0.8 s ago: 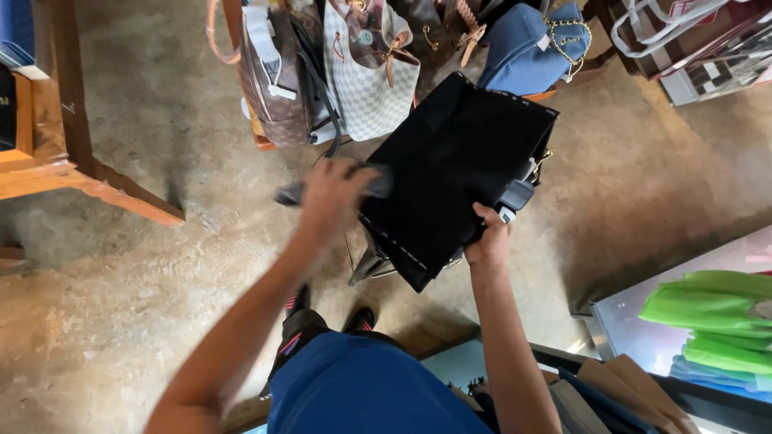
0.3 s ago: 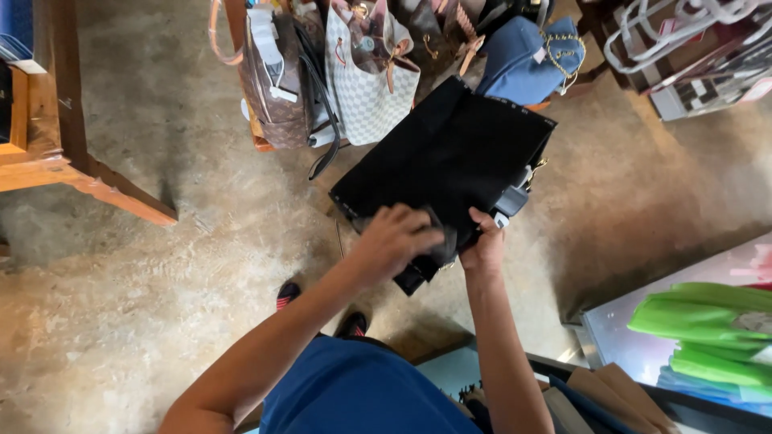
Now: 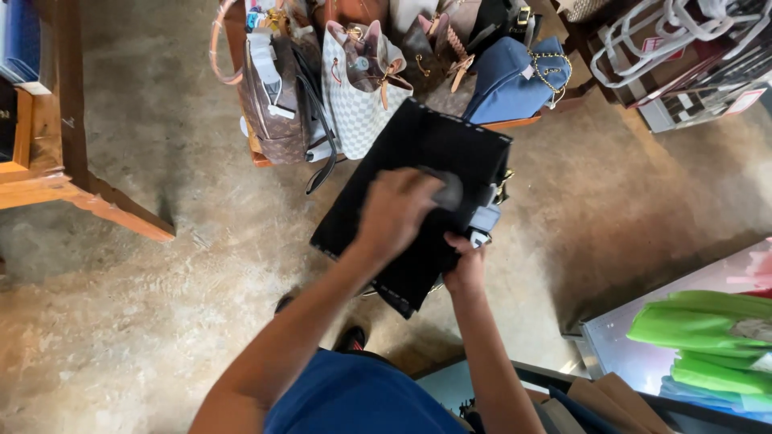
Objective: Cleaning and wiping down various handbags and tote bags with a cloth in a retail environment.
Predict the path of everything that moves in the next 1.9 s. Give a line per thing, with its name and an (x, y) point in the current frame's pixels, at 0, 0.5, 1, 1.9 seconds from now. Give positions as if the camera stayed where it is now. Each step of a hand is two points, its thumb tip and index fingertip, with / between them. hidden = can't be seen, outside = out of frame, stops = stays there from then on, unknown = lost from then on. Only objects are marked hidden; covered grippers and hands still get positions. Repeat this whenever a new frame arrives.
black tote bag: (413, 205) (413, 222) (418, 224) (393, 251)
dark gray cloth: (439, 189) (397, 168) (363, 133) (396, 193)
left hand: (422, 202)/(427, 183) (401, 175)/(408, 161) (379, 154)/(379, 135) (387, 191)/(397, 186)
right hand: (450, 236)/(458, 216) (441, 251)/(453, 233) (450, 266)/(463, 252) (434, 283)/(446, 253)

